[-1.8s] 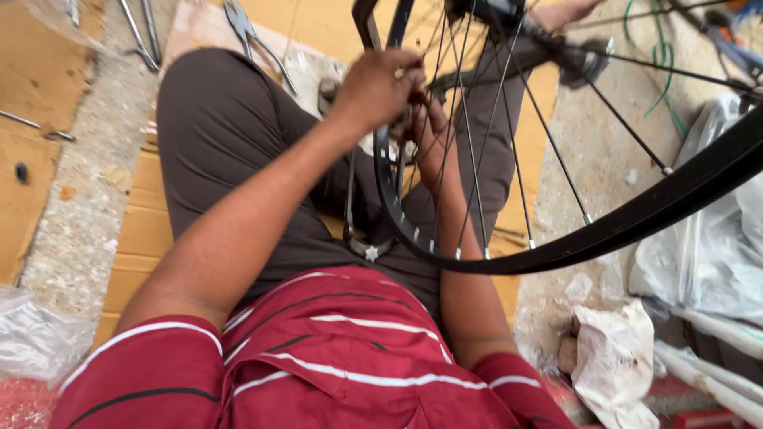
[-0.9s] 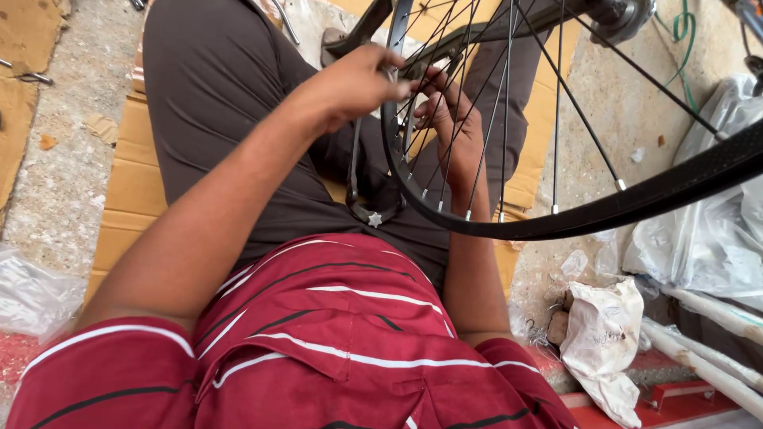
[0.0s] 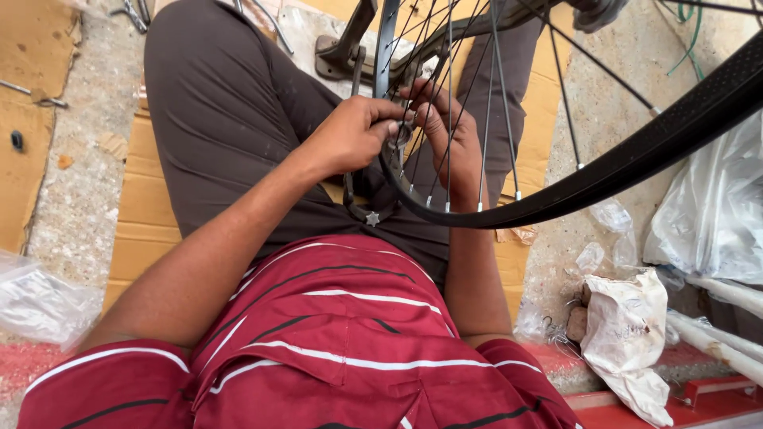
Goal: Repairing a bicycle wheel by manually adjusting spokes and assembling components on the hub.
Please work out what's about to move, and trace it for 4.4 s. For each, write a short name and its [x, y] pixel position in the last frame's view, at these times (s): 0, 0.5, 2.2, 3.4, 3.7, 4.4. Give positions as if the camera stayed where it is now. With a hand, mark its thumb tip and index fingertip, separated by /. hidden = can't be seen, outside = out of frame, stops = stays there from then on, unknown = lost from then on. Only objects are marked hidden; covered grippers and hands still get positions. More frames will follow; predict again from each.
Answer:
black spoked bicycle wheel: [542, 72] [548, 21] [512, 70] [519, 90] [521, 85] [524, 82]
left hand: [394, 130]/[403, 123] [395, 154]/[405, 137] outside [353, 96]/[348, 92] stops
right hand: [423, 105]/[415, 82] [426, 108]/[417, 87] [421, 137]/[406, 153] [384, 201]/[384, 173] [375, 199]/[388, 172] [379, 196]/[392, 170]

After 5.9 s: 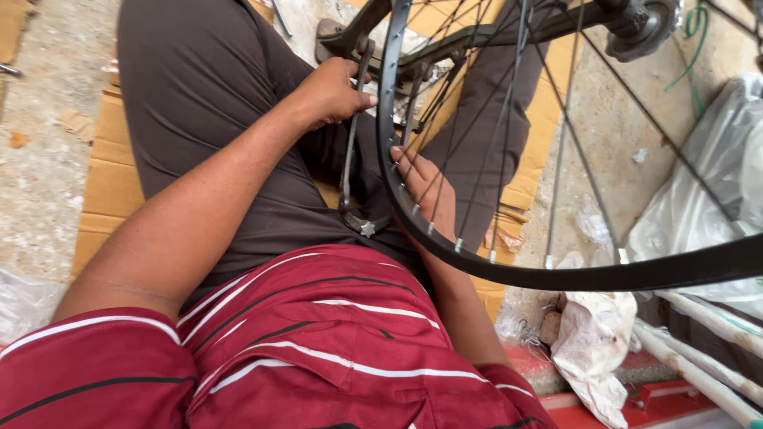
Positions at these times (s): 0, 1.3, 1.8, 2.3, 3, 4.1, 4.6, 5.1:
black spoked bicycle wheel: [560, 107] [546, 119] [539, 125] [545, 121] [565, 96] outside outside outside
round metal spoke wrench: hidden [366, 89] [391, 146] [394, 154] [419, 165] [418, 177] [405, 115] [410, 141]
left hand: [377, 102]/[369, 96] [369, 88]/[366, 73] [382, 136]/[394, 124] [387, 137]/[400, 134] [424, 161]/[428, 145] [410, 186]/[433, 177] [397, 114]/[404, 102] [407, 156]/[413, 136]
right hand: [399, 185]/[397, 151] [462, 111]/[463, 84] [456, 106]/[441, 66] [457, 110]/[443, 76] [462, 114]/[449, 80] [454, 113]/[438, 92] [451, 115]/[435, 95] [463, 120]/[443, 99]

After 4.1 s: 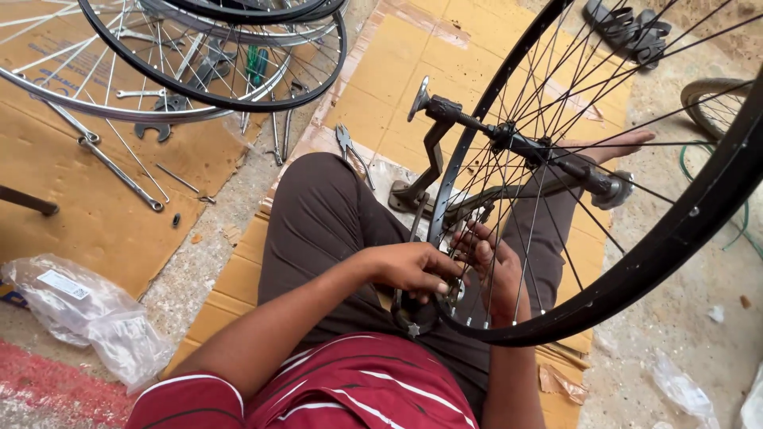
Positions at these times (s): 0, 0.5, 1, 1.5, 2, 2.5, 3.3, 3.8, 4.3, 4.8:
black spoked bicycle wheel: [560, 149] [563, 146] [565, 142] [572, 147] [574, 204] [560, 220] [548, 218] [538, 217] [533, 219] [538, 224]
round metal spoke wrench: [452, 286] [443, 238] [449, 259] [460, 262] [455, 283] [439, 217] [443, 259] [437, 273] [446, 231] [436, 264]
left hand: [445, 293]/[465, 288] [436, 238]/[443, 229] [446, 271]/[452, 256] [469, 280]/[455, 254] [464, 300]/[451, 280] [437, 218]/[442, 203] [445, 271]/[448, 255] [430, 279]/[453, 278] [440, 238]/[445, 221] [438, 277]/[431, 262]
right hand: [482, 239]/[473, 224] [480, 240]/[470, 226] [488, 244]/[475, 229] [499, 240]/[477, 228] [506, 247]/[480, 237] [503, 247]/[476, 236] [513, 241]/[475, 232] [527, 235]/[480, 242] [504, 237]/[470, 234] [493, 240]/[468, 234]

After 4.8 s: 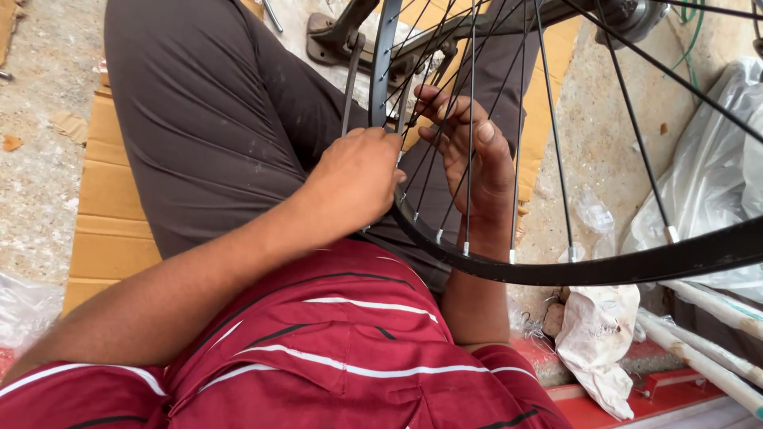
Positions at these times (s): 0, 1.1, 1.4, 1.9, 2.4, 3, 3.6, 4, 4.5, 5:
black spoked bicycle wheel: [548, 101] [545, 130] [557, 130] outside outside outside [585, 59] [607, 8] outside outside
round metal spoke wrench: [398, 158] [385, 100] [405, 159] [411, 167] [398, 178] [405, 173] [405, 167] [424, 178] [415, 179] [417, 176]
left hand: [401, 176]/[391, 157] [374, 92]/[383, 77] [395, 164]/[407, 144] [419, 184]/[406, 158] [390, 185]/[418, 176] [413, 195]/[410, 164] [391, 171]/[391, 159] [417, 175]/[425, 157] [424, 197]/[408, 178] [406, 182]/[431, 175]
right hand: [486, 129]/[444, 117] [446, 137]/[429, 99] [446, 133]/[432, 94] [455, 129]/[434, 88] [455, 132]/[432, 103] [456, 132]/[426, 89] [446, 112]/[435, 80] [454, 115]/[449, 63] [444, 114]/[437, 76] [441, 112]/[432, 71]

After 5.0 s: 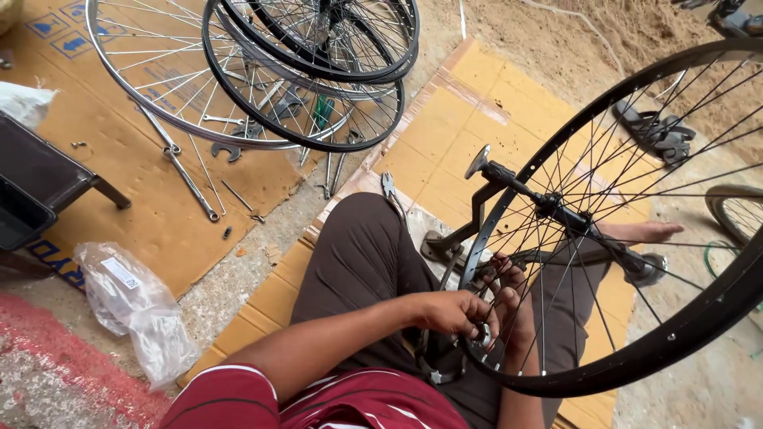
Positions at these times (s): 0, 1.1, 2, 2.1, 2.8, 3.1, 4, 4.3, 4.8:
black spoked bicycle wheel: [590, 214] [483, 264] [422, 244] [417, 242] [519, 288] [566, 292] [557, 273] [557, 269] [558, 261]
right hand: [507, 287]/[503, 262] [583, 283]/[571, 265] [440, 275]/[440, 274] [440, 273]/[442, 273] [441, 286]/[444, 281] [453, 324]/[473, 308] [440, 337]/[450, 318] [436, 339]/[449, 321] [432, 334]/[452, 320]

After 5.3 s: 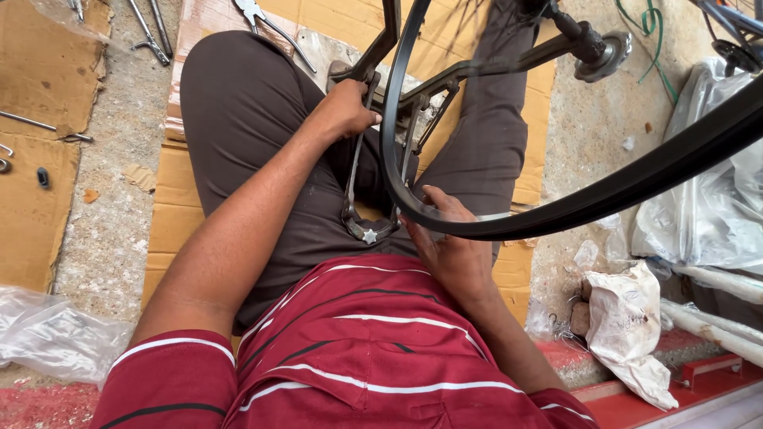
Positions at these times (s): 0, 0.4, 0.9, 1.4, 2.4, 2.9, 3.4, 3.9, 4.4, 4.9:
black spoked bicycle wheel: [536, 77] [545, 94] [543, 102] [546, 100] [531, 61] [539, 45] outside outside outside outside
round metal spoke wrench: hidden hidden hidden hidden hidden [388, 124] [380, 149] [379, 164] [380, 142] [396, 168]
left hand: [380, 119]/[365, 97] [381, 119]/[365, 98] [382, 120]/[364, 97] [381, 122]/[362, 96] [377, 118]/[363, 99] [375, 121]/[390, 109] [371, 159]/[383, 142] [390, 174]/[393, 173] [384, 165]/[379, 139] [403, 185]/[401, 173]
right hand: [403, 217]/[426, 188] [404, 221]/[426, 193] [405, 221]/[426, 193] [406, 221]/[429, 192] [459, 223]/[459, 212] [419, 95]/[424, 65] [393, 112]/[390, 93] [396, 120]/[391, 102] [398, 110]/[395, 91] [406, 117]/[399, 100]

